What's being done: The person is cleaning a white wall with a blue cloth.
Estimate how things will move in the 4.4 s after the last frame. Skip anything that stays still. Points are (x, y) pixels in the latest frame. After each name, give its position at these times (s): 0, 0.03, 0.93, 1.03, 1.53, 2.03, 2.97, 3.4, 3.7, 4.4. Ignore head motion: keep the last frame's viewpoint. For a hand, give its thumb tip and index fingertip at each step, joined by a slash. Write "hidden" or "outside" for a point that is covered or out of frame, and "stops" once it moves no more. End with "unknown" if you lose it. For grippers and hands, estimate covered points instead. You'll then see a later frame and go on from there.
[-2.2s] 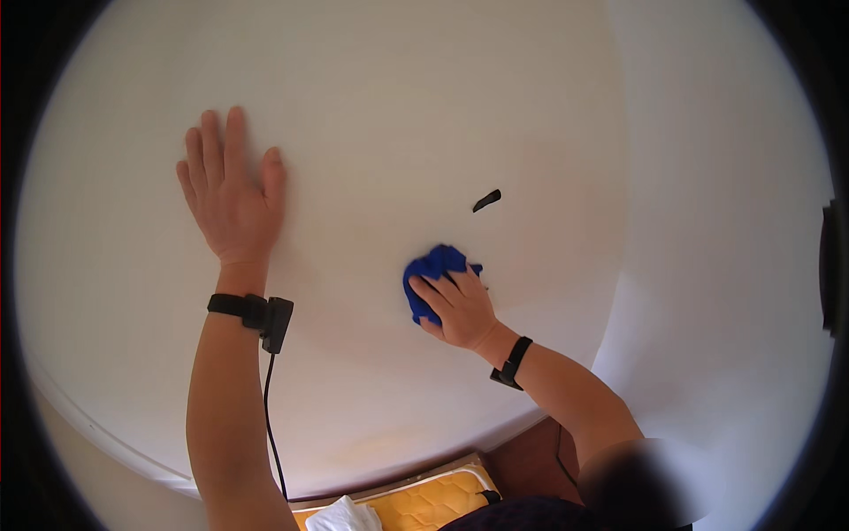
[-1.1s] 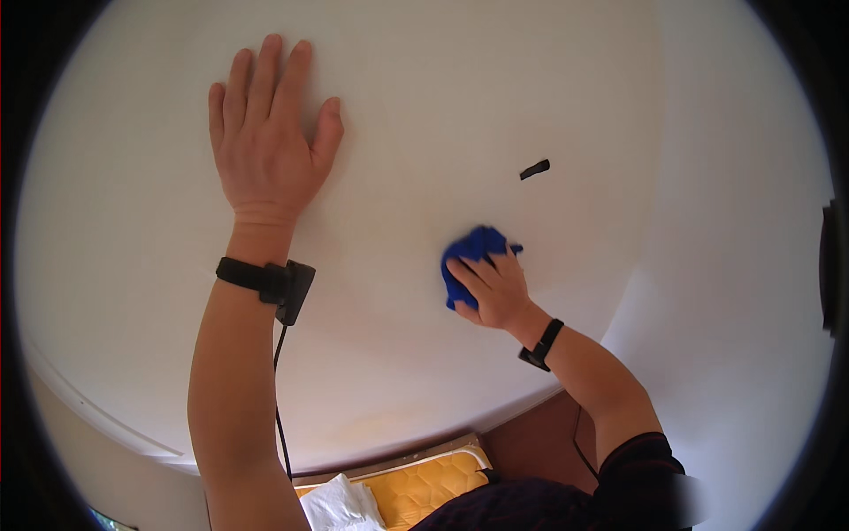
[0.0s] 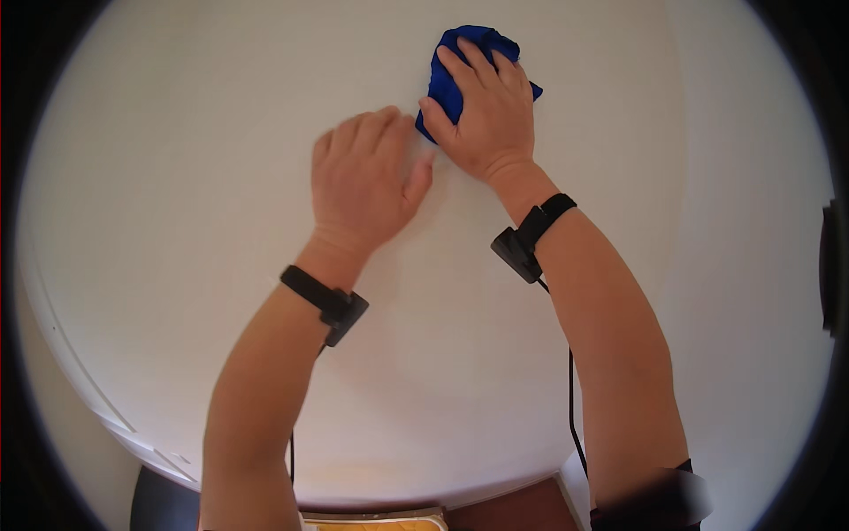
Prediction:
blue cleaning cloth: (471, 80) (477, 86) (491, 88) (492, 86) (488, 83) (496, 105) (498, 319) (504, 380) (511, 284) (456, 54)
right hand: (426, 103)/(446, 53) (432, 109)/(452, 59) (442, 110)/(462, 61) (443, 108)/(462, 59) (446, 108)/(469, 54) (451, 131)/(480, 75) (462, 343)/(468, 305) (473, 404)/(474, 380) (473, 313)/(489, 266) (412, 69)/(442, 11)

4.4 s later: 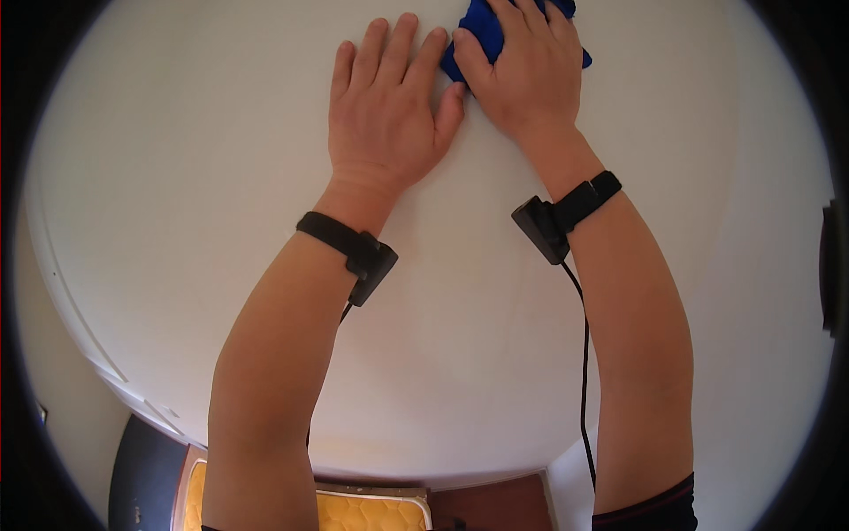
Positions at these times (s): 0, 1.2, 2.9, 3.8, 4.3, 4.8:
blue cleaning cloth: (511, 33) (505, 62) (483, 372) (481, 91) (448, 92) (431, 149)
left hand: (452, 85)/(442, 34) (427, 81)/(420, 30) unknown
right hand: (468, 39)/outside (467, 51)/(502, 3) (463, 395)/(452, 371) (444, 77)/(481, 31) (415, 91)/(436, 40) (403, 169)/(413, 116)

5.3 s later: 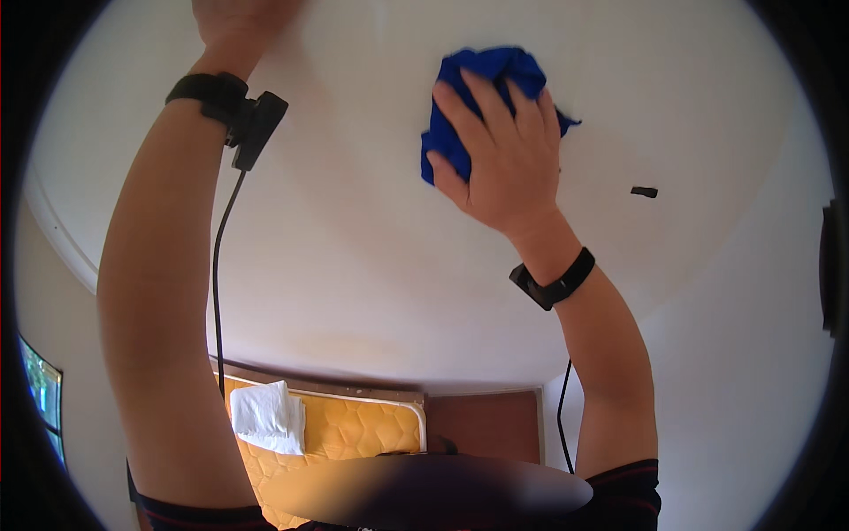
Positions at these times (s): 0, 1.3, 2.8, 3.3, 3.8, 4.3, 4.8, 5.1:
blue cleaning cloth: (488, 112) outside (397, 21) (396, 186) (431, 230) outside outside outside

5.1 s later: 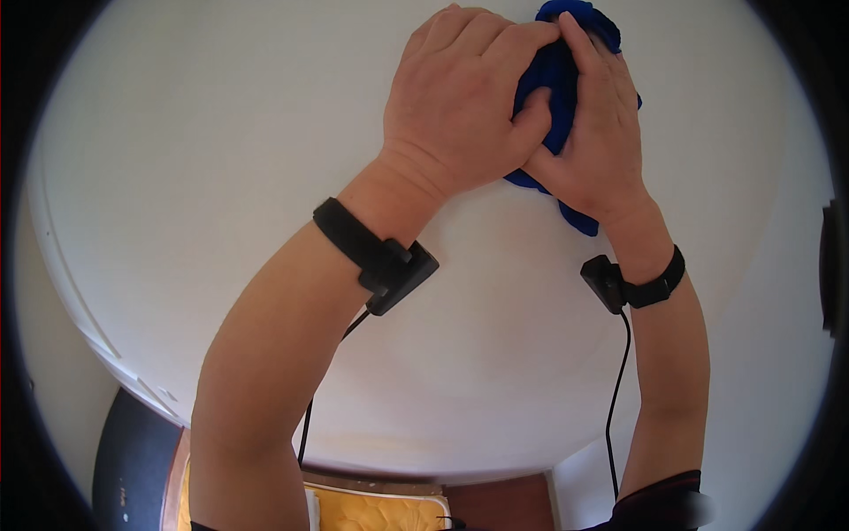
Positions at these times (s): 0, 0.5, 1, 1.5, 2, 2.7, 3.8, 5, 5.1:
blue cleaning cloth: (562, 104) (525, 115) (438, 132) (355, 80) (390, 48) (429, 28) (362, 65) (373, 157) (373, 159)
left hand: (542, 97)/(545, 30) (475, 79)/(493, 62) (414, 101)/(396, 80) (363, 73)/(338, 32) (394, 33)/outside (449, 12)/outside (385, 60)/(375, 26) (409, 166)/(393, 125) (407, 169)/(392, 129)
right hand: (516, 119)/(550, 21) (527, 127)/(538, 62) (465, 99)/(476, 93) (466, 122)/(463, 84) (468, 121)/(471, 91) (498, 102)/(501, 71) (504, 125)/(523, 73) (475, 90)/(500, 39) (475, 87)/(499, 36)

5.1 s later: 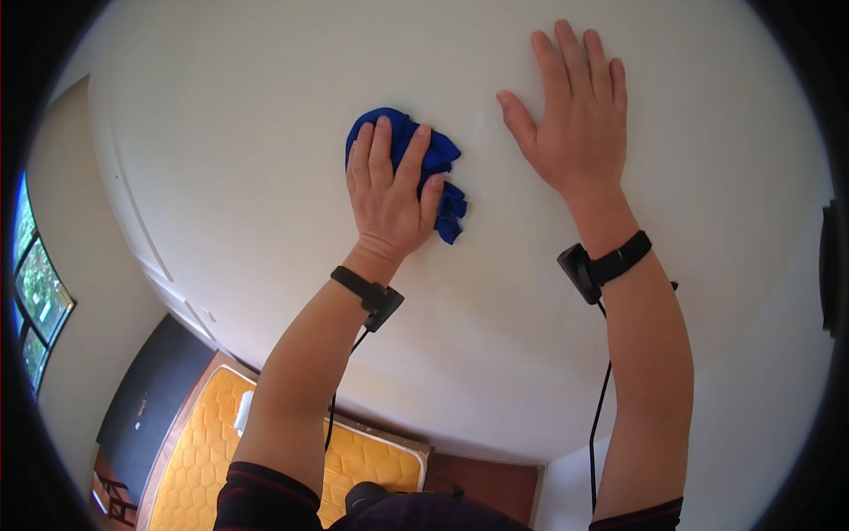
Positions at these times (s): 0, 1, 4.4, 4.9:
blue cleaning cloth: (405, 165) (401, 255) (369, 205) (370, 265)
left hand: (438, 175)/(424, 133) (412, 258)/(405, 232) (392, 205)/(370, 171) (388, 272)/(373, 245)
right hand: (510, 95)/(538, 40) (519, 104)/(542, 60) unknown

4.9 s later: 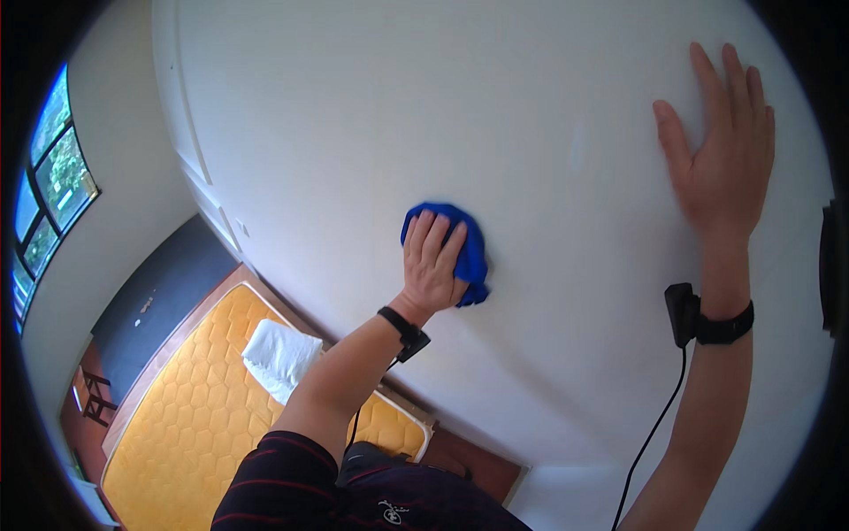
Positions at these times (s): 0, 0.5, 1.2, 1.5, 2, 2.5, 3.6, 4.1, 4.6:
blue cleaning cloth: (447, 248) (444, 172) outside outside outside (417, 38) (383, 211) outside outside
left hand: (465, 263)/(458, 226) (463, 181)/(451, 131) unknown
right hand: (669, 101)/(688, 48) (679, 115)/(706, 58) (623, 107)/(641, 39) (593, 110)/(610, 45) (591, 110)/(610, 41) (595, 106)/(610, 35) (615, 113)/(624, 43) (606, 117)/(618, 46) (605, 111)/(617, 42)

